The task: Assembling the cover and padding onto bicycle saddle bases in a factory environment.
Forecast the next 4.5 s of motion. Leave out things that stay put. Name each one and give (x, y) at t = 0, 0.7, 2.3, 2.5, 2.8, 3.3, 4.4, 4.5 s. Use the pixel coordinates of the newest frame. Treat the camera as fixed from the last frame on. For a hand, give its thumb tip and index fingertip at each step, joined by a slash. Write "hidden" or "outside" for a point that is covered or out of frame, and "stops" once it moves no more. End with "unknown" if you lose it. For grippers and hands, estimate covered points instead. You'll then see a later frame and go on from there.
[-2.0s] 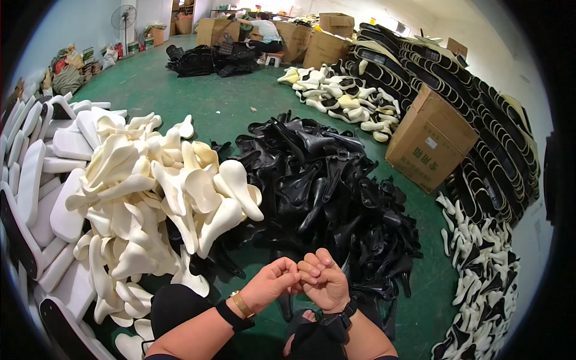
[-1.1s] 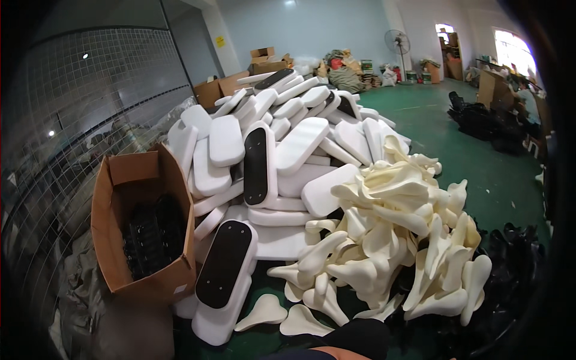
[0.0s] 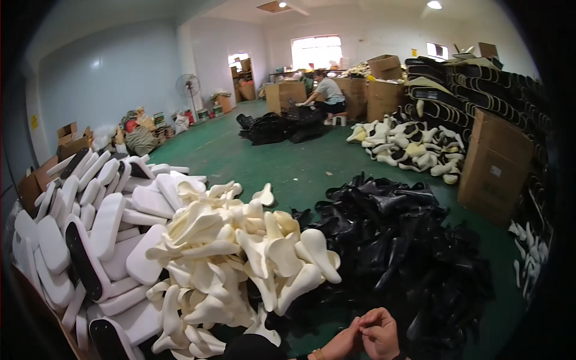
left hand: (357, 316)/(374, 323) (358, 320)/(373, 321) (345, 332)/(355, 323) (347, 326)/(355, 321) (351, 322)/(358, 323) stops
right hand: (364, 330)/(372, 321) (359, 332)/(361, 325) (335, 333)/(335, 329) (348, 327)/(347, 320) (357, 344)/(352, 344) (391, 293)/(408, 263) (362, 342)/(356, 338) (363, 340)/(359, 336)

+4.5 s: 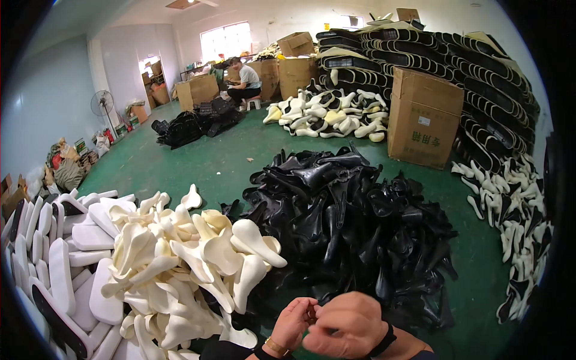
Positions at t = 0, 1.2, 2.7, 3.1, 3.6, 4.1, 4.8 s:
left hand: (305, 300)/(316, 301) (303, 299)/(311, 295) (311, 308)/(314, 302) (313, 308)/(315, 301) (314, 310)/(316, 302) (312, 306)/(315, 302) (313, 311)/(319, 300)
right hand: (315, 327)/(304, 328) (307, 298)/(302, 294) (305, 318)/(301, 313) (304, 319)/(302, 314) (303, 320)/(298, 315) (303, 321)/(298, 317) (304, 316)/(298, 311)

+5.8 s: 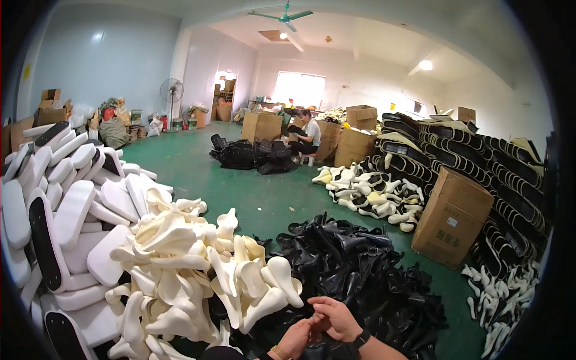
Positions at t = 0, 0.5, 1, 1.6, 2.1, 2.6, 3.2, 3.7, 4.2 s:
left hand: (314, 319)/(321, 325) (337, 334)/(342, 343) (341, 332)/(342, 342) (330, 339)/(334, 343) (330, 340)/(333, 341) (330, 339)/(332, 341) (321, 327)/(326, 327) (327, 335)/(329, 331) (336, 332)/(336, 337)
right hand: (315, 304)/(309, 300) (341, 327)/(340, 329) (346, 324)/(342, 329) (330, 336)/(326, 337) (329, 337)/(326, 338) (327, 337)/(323, 338) (318, 355)/(322, 353) outside/(314, 357) outside

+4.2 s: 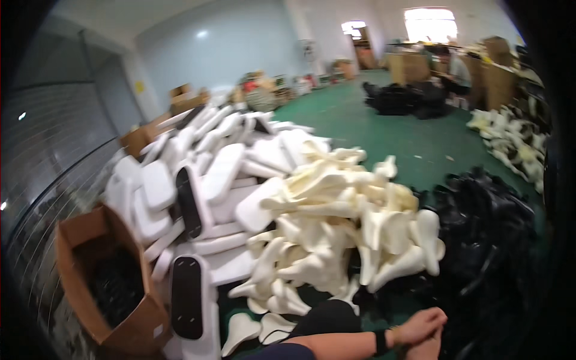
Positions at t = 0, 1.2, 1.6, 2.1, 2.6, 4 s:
left hand: (445, 316)/(441, 322) (436, 304)/(445, 305) (441, 307)/(447, 310) (446, 308)/(447, 317) (437, 312)/(442, 315) (431, 302)/(424, 318)
right hand: (398, 357)/(404, 356) (395, 346)/(399, 336) (398, 346)/(400, 333) (398, 348)/(401, 331) (391, 353)/(393, 339) (380, 354)/(385, 351)

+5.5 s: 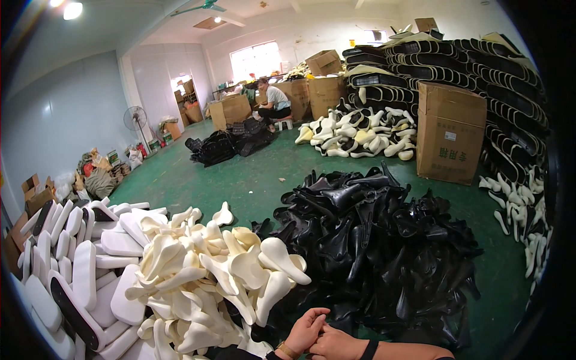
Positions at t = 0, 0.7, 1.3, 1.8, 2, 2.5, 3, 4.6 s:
left hand: (325, 316)/(329, 312) (327, 317)/(329, 313) (313, 308)/(317, 310) (318, 310)/(318, 303) (319, 311)/(319, 305) (320, 310)/(322, 305) (324, 309)/(326, 305) (321, 311)/(333, 312)
right hand: (312, 357)/(313, 354) (312, 357)/(314, 354) (312, 347)/(312, 345) (322, 319)/(320, 305) (327, 311)/(325, 295) (327, 317)/(327, 313) (329, 316)/(328, 313) (325, 323)/(322, 318)

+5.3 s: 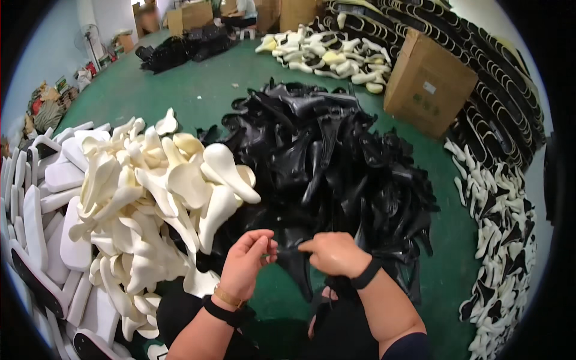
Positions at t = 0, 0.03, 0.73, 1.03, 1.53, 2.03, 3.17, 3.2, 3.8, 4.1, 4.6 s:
left hand: (267, 239)/(273, 236) (264, 239)/(271, 235) (268, 241)/(275, 238) (269, 240)/(276, 237) (294, 257)/(301, 258) (293, 258)/(301, 262) (292, 259)/(297, 259) (294, 260)/(297, 259) (295, 257)/(302, 257) (254, 237)/(260, 227) (153, 221)/(155, 214)
right hand: (318, 249)/(304, 237) (316, 253)/(302, 243) (312, 229)/(310, 209) (289, 281)/(289, 276) (283, 284)/(285, 279) (277, 289)/(280, 285) (279, 290)/(284, 286) (279, 291)/(282, 286) (280, 288)/(288, 281) (289, 245)/(285, 238) (232, 209)/(244, 197)

